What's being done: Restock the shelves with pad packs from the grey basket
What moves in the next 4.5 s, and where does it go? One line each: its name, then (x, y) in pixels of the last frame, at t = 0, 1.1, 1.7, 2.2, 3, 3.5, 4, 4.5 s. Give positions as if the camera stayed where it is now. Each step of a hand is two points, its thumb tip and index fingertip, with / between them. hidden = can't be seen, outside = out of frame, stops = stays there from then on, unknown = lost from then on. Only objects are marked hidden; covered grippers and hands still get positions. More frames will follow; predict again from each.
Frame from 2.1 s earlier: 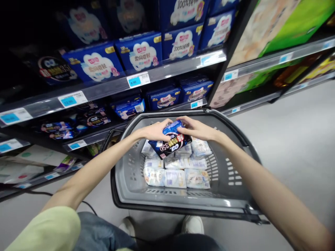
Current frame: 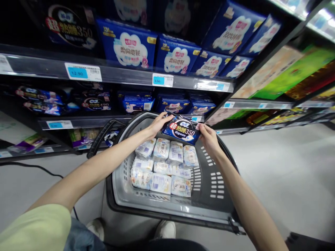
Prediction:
dark blue 350 pad pack: (181, 129) (182, 131) (181, 135) (174, 122) outside (57, 27) (62, 29) (69, 32)
left hand: (173, 116)/(172, 116) (175, 118)/(171, 121) (176, 128)/(172, 123) (168, 126)/(162, 113) outside (54, 28)/outside (68, 36)/outside unknown
right hand: (200, 125)/(195, 127) (199, 125)/(194, 128) (196, 126)/(192, 126) (195, 129)/(192, 122) (193, 130)/(188, 128) (193, 132)/(189, 129) (192, 133)/(189, 131) (186, 141)/(184, 137)

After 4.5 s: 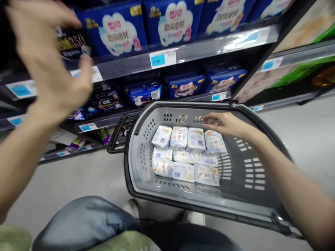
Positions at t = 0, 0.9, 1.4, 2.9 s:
white pad pack: (215, 142) (215, 142) (212, 140) (178, 120)
right hand: (204, 125)/(201, 121) (212, 158)/(203, 131) (218, 150)/(208, 132) (179, 141)/(183, 111)

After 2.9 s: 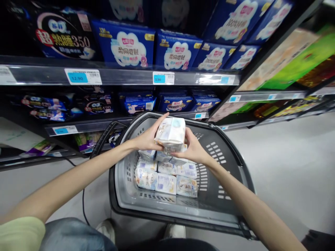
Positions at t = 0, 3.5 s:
white pad pack: (171, 133) (139, 120)
left hand: (167, 152)/(169, 113) (143, 140)/(141, 113)
right hand: (172, 153)/(177, 126) (183, 143)/(183, 127)

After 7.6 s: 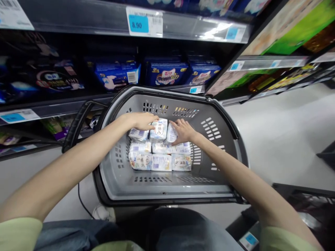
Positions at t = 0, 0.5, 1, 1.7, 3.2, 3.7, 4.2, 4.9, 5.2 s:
white pad pack: (172, 132) (173, 131) (170, 114) (170, 105) (163, 124) (160, 127) (159, 127) (37, 63) hidden
left hand: (154, 129)/(158, 121) (157, 124)/(160, 116) (168, 96)/(171, 101) (167, 115)/(163, 99) (154, 134)/(163, 116) (155, 136)/(163, 115) (150, 137)/(157, 117) outside unknown
right hand: (173, 145)/(170, 121) (176, 142)/(167, 120) (170, 131)/(189, 98) (177, 116)/(184, 94) (164, 132)/(165, 117) unknown

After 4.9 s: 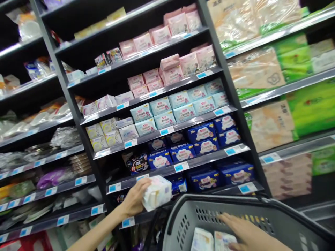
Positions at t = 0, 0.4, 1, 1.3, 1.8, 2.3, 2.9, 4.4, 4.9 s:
white pad pack: (157, 192) (113, 173) (119, 167) (120, 166) (127, 162) stops
white pad pack: (225, 243) (225, 243) (225, 243) (225, 243) (225, 243) (225, 243) outside outside (218, 225)
left hand: (147, 196)/(153, 185) (102, 181)/(108, 168) (117, 166)/(118, 161) (121, 172)/(119, 161) (127, 167)/(127, 157) unknown
right hand: (237, 250)/(218, 218) (238, 249)/(218, 219) (238, 247)/(220, 225) (239, 250)/(220, 227) outside/(218, 235) outside/(231, 238) outside/(235, 247) unknown

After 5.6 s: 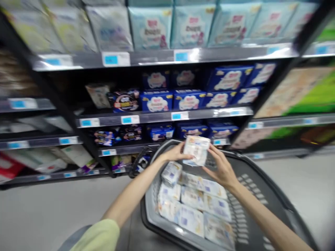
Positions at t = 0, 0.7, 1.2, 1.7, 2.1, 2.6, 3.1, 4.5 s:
white pad pack: (196, 151) (197, 149) (199, 158) (201, 152) (202, 157) (200, 155) stops
left hand: (196, 160)/(194, 145) (196, 161)/(190, 141) (197, 166)/(195, 149) (195, 153)/(199, 156) (197, 159)/(195, 145) stops
right hand: (206, 166)/(211, 149) (205, 167)/(213, 145) (204, 171)/(213, 148) (204, 169)/(221, 143) (203, 170)/(214, 148) (200, 171)/(217, 144) (200, 173)/(212, 145) (200, 170)/(214, 146)

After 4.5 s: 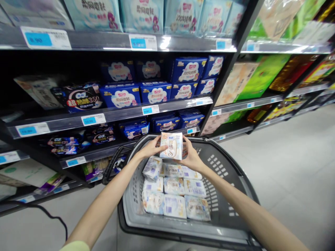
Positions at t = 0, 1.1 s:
right hand: (173, 160)/(183, 135) (172, 164)/(163, 159)

